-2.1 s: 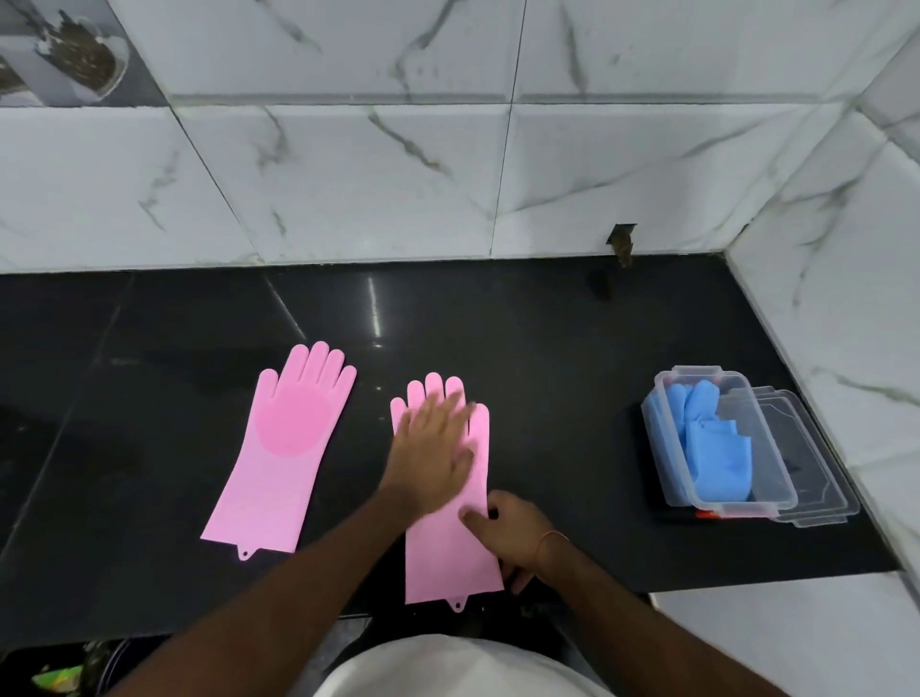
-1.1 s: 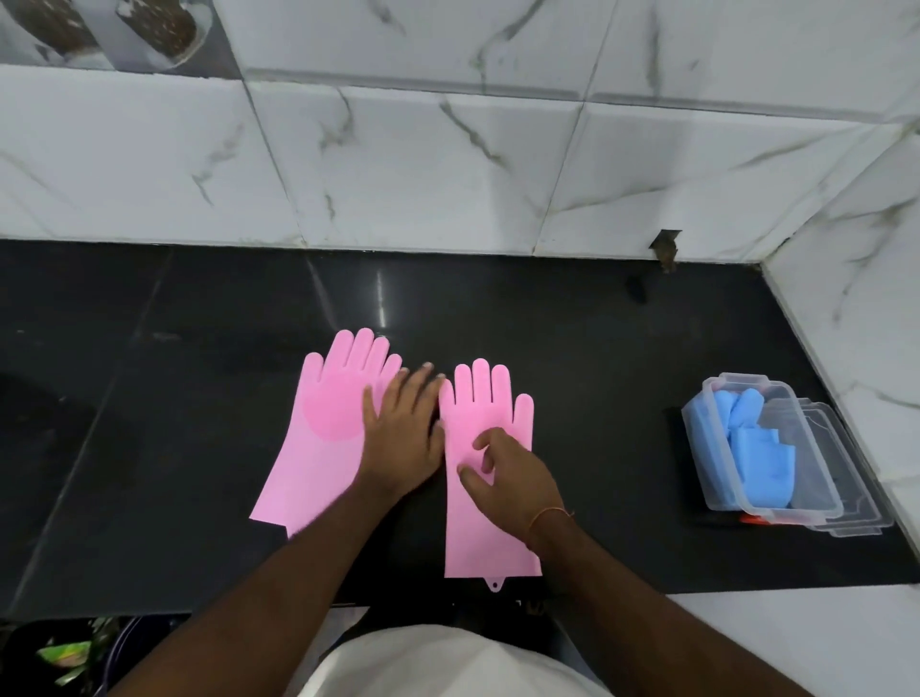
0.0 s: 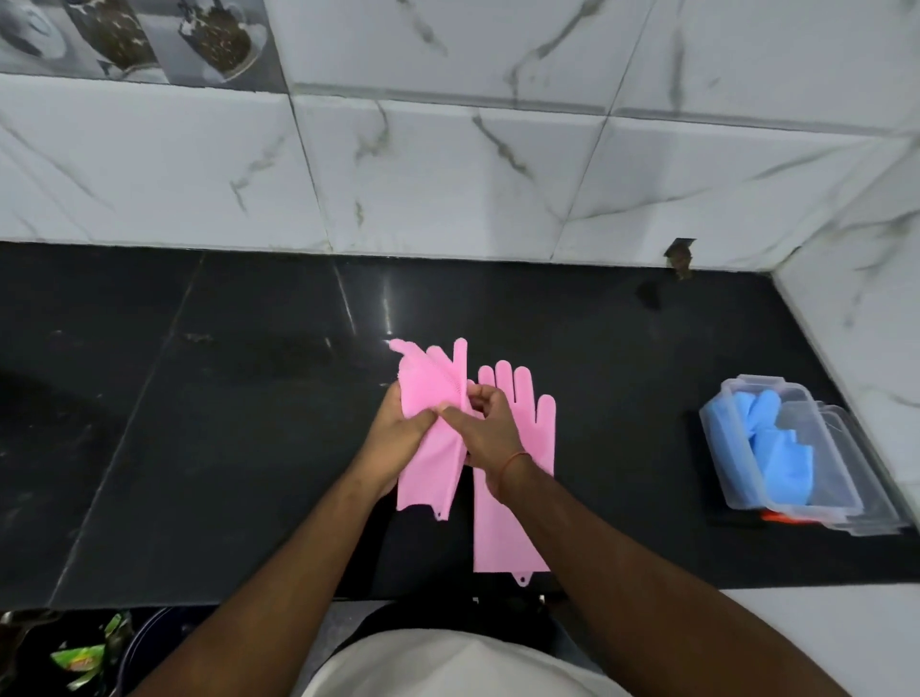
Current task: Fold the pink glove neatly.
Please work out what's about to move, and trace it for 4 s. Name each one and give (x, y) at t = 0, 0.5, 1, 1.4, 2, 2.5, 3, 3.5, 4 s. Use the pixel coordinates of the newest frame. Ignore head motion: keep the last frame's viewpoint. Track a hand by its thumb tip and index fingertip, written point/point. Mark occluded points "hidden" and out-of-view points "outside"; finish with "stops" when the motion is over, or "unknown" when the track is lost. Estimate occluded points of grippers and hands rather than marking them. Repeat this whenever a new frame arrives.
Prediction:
pink rubber glove: (434, 424) (610, 440) (624, 468) (619, 467) (619, 465) (638, 469) (626, 475) (582, 431) (528, 453)
left hand: (443, 409)/(434, 375) (601, 428)/(570, 377) (556, 453)/(545, 409) (557, 448)/(543, 407) (559, 452)/(546, 410) (638, 429)/(624, 401) (651, 437)/(634, 395) (560, 370)/(563, 382) (476, 390)/(474, 415)
right hand: (443, 402)/(463, 393) (632, 435)/(640, 401) (653, 466)/(657, 436) (646, 463)/(654, 434) (640, 456)/(653, 430) (659, 507)/(665, 482) (665, 531)/(686, 507) (600, 519)/(580, 488) (537, 557)/(520, 528)

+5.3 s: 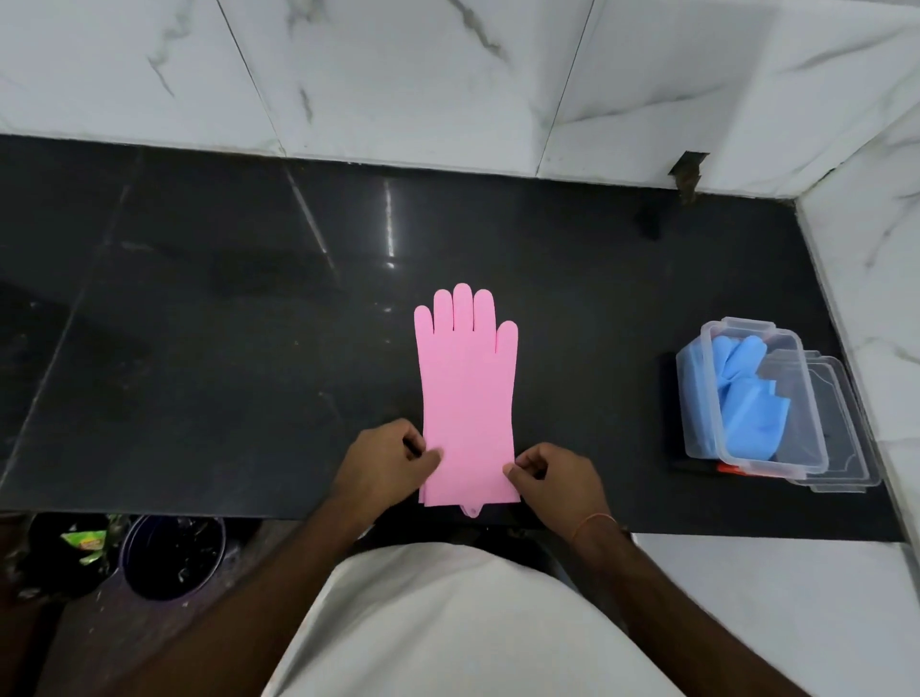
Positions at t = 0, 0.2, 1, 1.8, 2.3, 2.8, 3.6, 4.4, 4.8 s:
pink rubber glove: (469, 398) (467, 400) (467, 399) (467, 402) (466, 402) (461, 428) (458, 407) (515, 384) (714, 381)
left hand: (438, 450)/(417, 457) (435, 460)/(418, 469) (428, 458)/(410, 473) (421, 439)/(434, 425) unknown
right hand: (507, 465)/(519, 471) (505, 467)/(516, 474) (506, 463)/(517, 472) (523, 464)/(507, 445) (517, 466)/(506, 455) (516, 457)/(497, 450) (486, 394)/(516, 387) (539, 399)/(553, 376) (738, 400)/(744, 379)

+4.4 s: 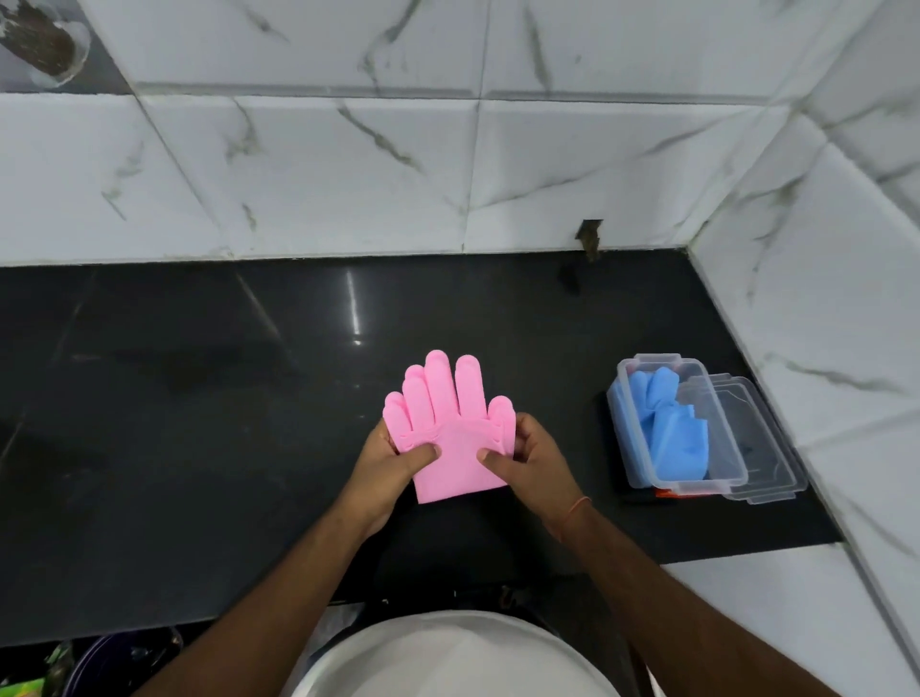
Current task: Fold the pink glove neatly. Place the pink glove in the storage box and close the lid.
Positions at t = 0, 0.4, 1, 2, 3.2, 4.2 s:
pink rubber glove: (454, 438) (628, 412) (688, 423) (722, 422) (677, 422) (669, 415)
left hand: (439, 448)/(437, 411) (607, 415)/(613, 377) (662, 414)/(639, 380) (696, 387)/(703, 343) (674, 405)/(680, 403) (623, 367)/(620, 368)
right hand: (478, 450)/(489, 426) (650, 425)/(654, 406) (714, 424)/(723, 413) (738, 432)/(764, 399) (654, 448)/(663, 404) (709, 461)/(704, 454)

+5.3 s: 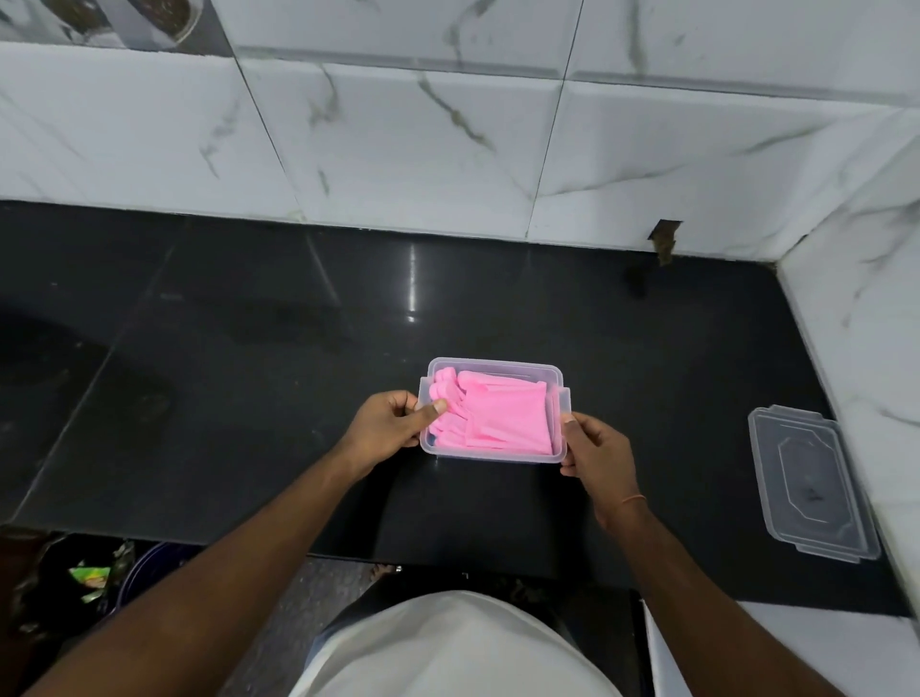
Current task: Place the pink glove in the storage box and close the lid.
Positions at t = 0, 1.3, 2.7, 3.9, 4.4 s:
clear plastic storage box: (494, 412) (554, 403) (554, 403) (504, 419) (505, 419)
clear plastic lid: (811, 481) (833, 484) (592, 365) (506, 413) (507, 413)
left hand: (444, 407)/(423, 428) (779, 423)/(793, 392) (525, 326)/(530, 300) (452, 401)/(443, 387) (453, 403)/(448, 393)
right hand: (569, 419)/(557, 418) (817, 540)/(831, 553) (666, 404)/(663, 398) (570, 422)/(581, 415) (565, 421)/(571, 428)

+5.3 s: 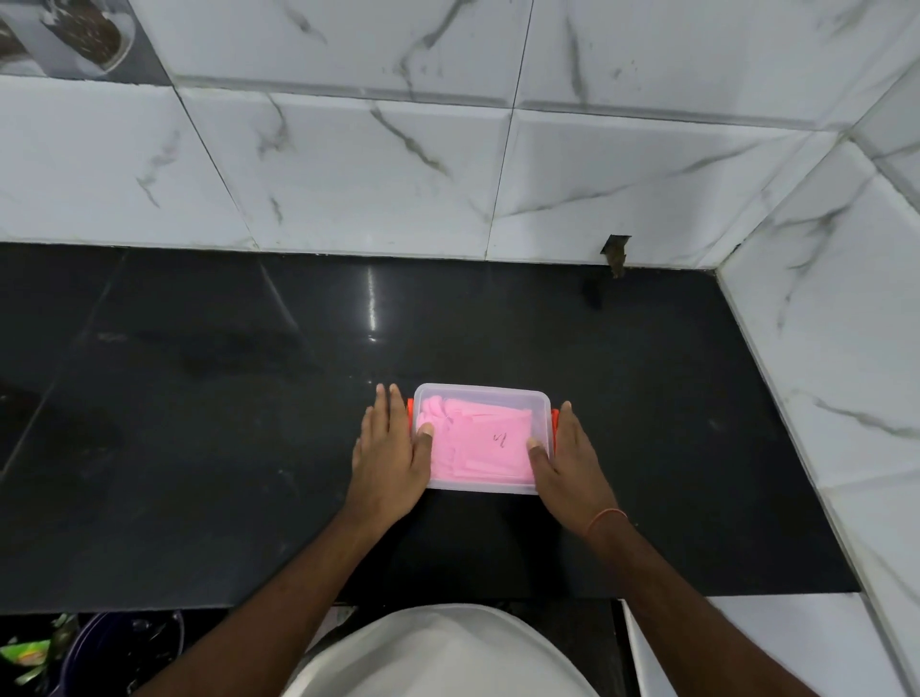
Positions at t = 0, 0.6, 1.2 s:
left hand: (420, 424)/(390, 388) (470, 422)/(456, 373) (473, 424)/(457, 374)
right hand: (534, 440)/(565, 404) (497, 426)/(502, 381) (496, 424)/(500, 381)

